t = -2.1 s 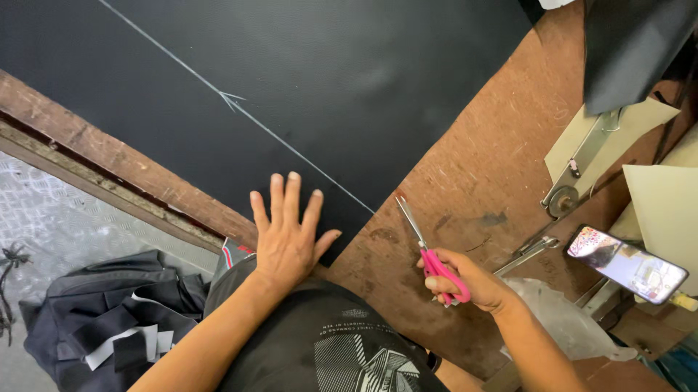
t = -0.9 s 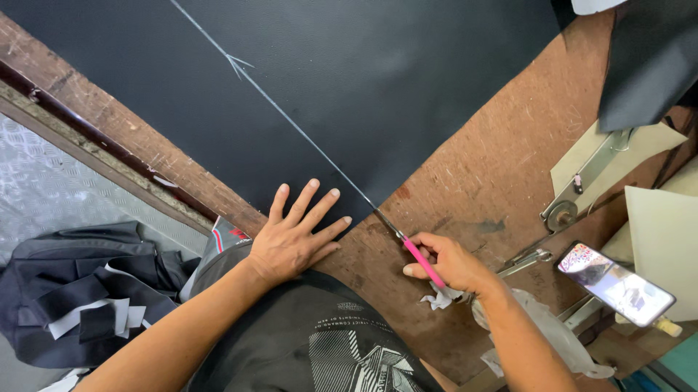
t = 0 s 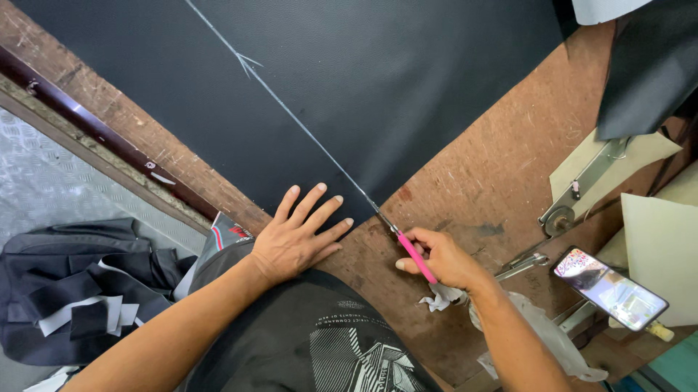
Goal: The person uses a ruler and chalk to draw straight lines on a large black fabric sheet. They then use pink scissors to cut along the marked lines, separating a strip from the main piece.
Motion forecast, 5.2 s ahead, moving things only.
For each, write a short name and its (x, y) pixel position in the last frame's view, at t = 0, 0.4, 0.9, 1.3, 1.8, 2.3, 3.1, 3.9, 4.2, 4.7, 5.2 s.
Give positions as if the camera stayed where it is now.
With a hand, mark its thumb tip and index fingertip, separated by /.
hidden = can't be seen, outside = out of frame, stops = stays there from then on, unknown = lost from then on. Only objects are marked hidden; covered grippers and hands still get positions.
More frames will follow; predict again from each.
pink-handled scissors: (399, 234) (390, 228) (385, 222) (375, 210) (368, 203) (356, 194) (343, 175) (328, 156) (320, 143) (304, 132) (296, 121)
right hand: (399, 267)/(403, 249) (390, 261)/(394, 242) (383, 253)/(388, 234) (376, 246)/(379, 227) (367, 239)/(370, 222) (352, 227)/(361, 211) (340, 208)/(349, 194) (326, 189)/(334, 174) (318, 181)/(327, 165) (303, 170)/(315, 156) (293, 159)/(307, 144)

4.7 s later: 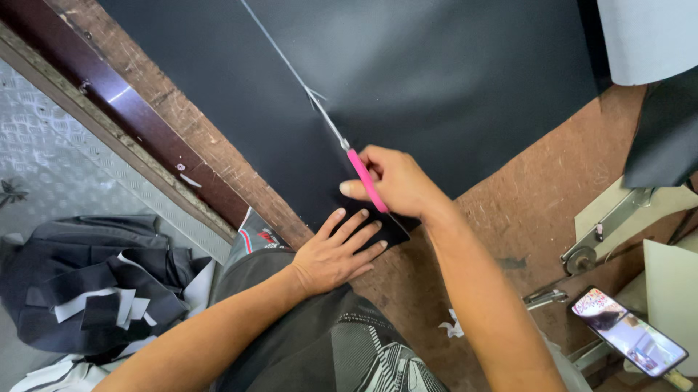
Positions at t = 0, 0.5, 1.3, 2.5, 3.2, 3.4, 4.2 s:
pink-handled scissors: (350, 151) (345, 140) (359, 143) (348, 114) (331, 87) (330, 85) (309, 43)
left hand: (370, 265)/(383, 241) (372, 267)/(384, 243) (311, 121)/(263, 55) (314, 129)/(253, 60) (314, 133)/(257, 62) (313, 133)/(257, 62) (318, 127)/(259, 58)
right hand: (346, 188)/(357, 175) (338, 177)/(351, 163) (353, 180)/(366, 168) (342, 151)/(353, 138) (325, 130)/(340, 119) (323, 126)/(337, 116) (304, 91)/(327, 76)

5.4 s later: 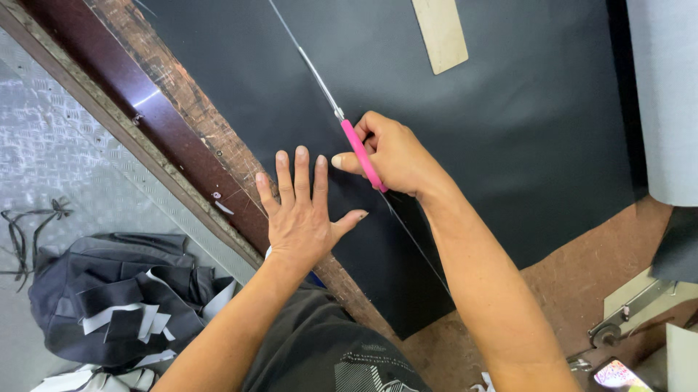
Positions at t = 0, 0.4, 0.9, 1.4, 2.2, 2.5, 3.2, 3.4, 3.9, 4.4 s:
pink-handled scissors: (344, 122) (337, 107) (334, 94) (321, 76) (308, 61) (316, 66) (368, 106) (368, 103) (371, 92) (363, 75)
left hand: (362, 214)/(317, 160) (366, 217)/(321, 163) (370, 219)/(328, 166) (371, 219)/(328, 166) (373, 218)/(329, 165) (299, 162)/(282, 125) (334, 108)/(275, 36) (332, 107)/(273, 36) (343, 109)/(283, 44) (344, 107)/(284, 44)
right hand: (334, 162)/(354, 146) (328, 148)/(348, 132) (325, 134)/(345, 118) (313, 119)/(335, 105) (303, 105)/(321, 90) (311, 109)/(330, 95) (364, 149)/(380, 133) (365, 146)/(381, 131) (366, 131)/(383, 116) (359, 117)/(375, 100)

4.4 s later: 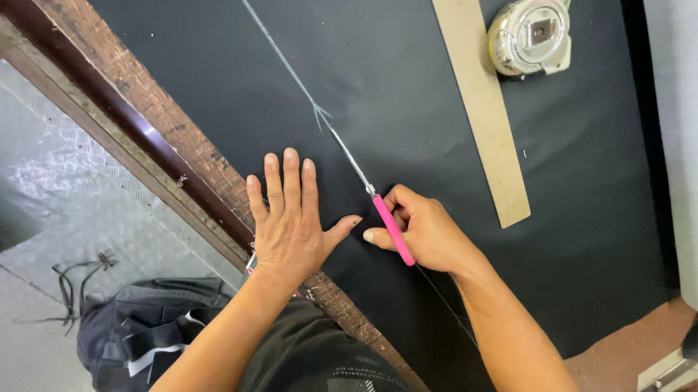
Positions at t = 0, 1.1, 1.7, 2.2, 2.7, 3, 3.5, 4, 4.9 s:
pink-handled scissors: (376, 197) (357, 175) (341, 149) (330, 131) (316, 110) (309, 105) (299, 91) (322, 100) (312, 75)
left hand: (356, 220)/(305, 164) (354, 223)/(309, 170) (358, 226)/(311, 173) (361, 228)/(313, 178) (360, 227)/(314, 176) (359, 227)/(313, 176) (351, 226)/(310, 174) (254, 104)/(194, 36) (268, 116)/(209, 52)
right hand: (367, 239)/(386, 219) (345, 212)/(366, 195) (333, 193)/(353, 175) (320, 176)/(345, 161) (307, 154)/(328, 139) (299, 143)/(321, 131) (290, 136)/(314, 123) (312, 143)/(333, 128) (303, 119)/(325, 105)

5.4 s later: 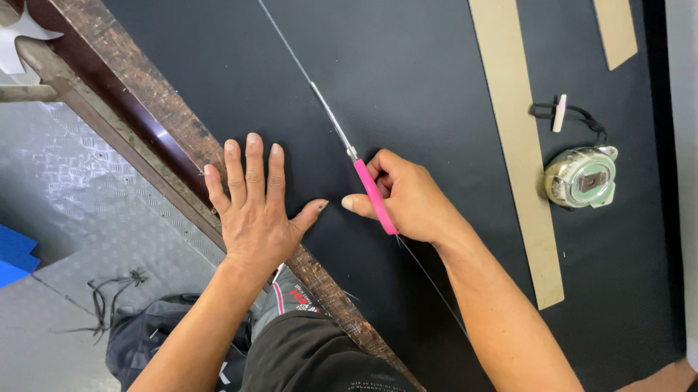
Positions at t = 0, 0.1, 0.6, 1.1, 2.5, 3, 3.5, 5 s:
pink-handled scissors: (357, 160) (356, 160) (347, 146) (341, 134) (317, 87) (304, 67) (292, 42) outside
left hand: (322, 204)/(273, 149) (322, 205)/(273, 150) (322, 204)/(276, 152) (325, 206)/(280, 156) (330, 214)/(289, 162) (332, 215)/(290, 164) (333, 217)/(293, 166) (329, 227)/(288, 175)
right hand: (345, 205)/(366, 187) (344, 204)/(366, 187) (335, 188)/(358, 173) (326, 175)/(350, 161) (302, 132)/(329, 120) (288, 115)/(318, 102) (277, 93)/(308, 82) (233, 40)/(269, 33)

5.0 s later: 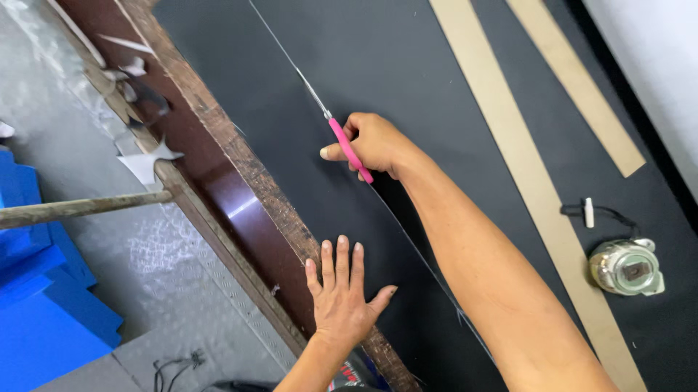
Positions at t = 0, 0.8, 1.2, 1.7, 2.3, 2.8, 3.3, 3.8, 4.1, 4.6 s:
pink-handled scissors: (332, 120) (377, 186) (369, 172) (372, 165) (361, 142) (350, 127) (339, 112) (329, 98) (326, 93) (317, 73)
left hand: (390, 281)/(355, 239) (330, 178)/(286, 133) (329, 178)/(283, 130) (334, 170)/(287, 128) (341, 172)/(294, 128) (340, 170)/(295, 128) (339, 172)/(295, 129) (340, 174)/(299, 131) stops
right hand: (322, 147)/(343, 140) (373, 219)/(389, 205) (364, 206)/(380, 194) (366, 197)/(382, 185) (357, 176)/(372, 164) (343, 161)/(360, 148) (332, 147)/(349, 136) (322, 131)/(341, 122) (319, 127)/(338, 118) (307, 106)/(327, 100)

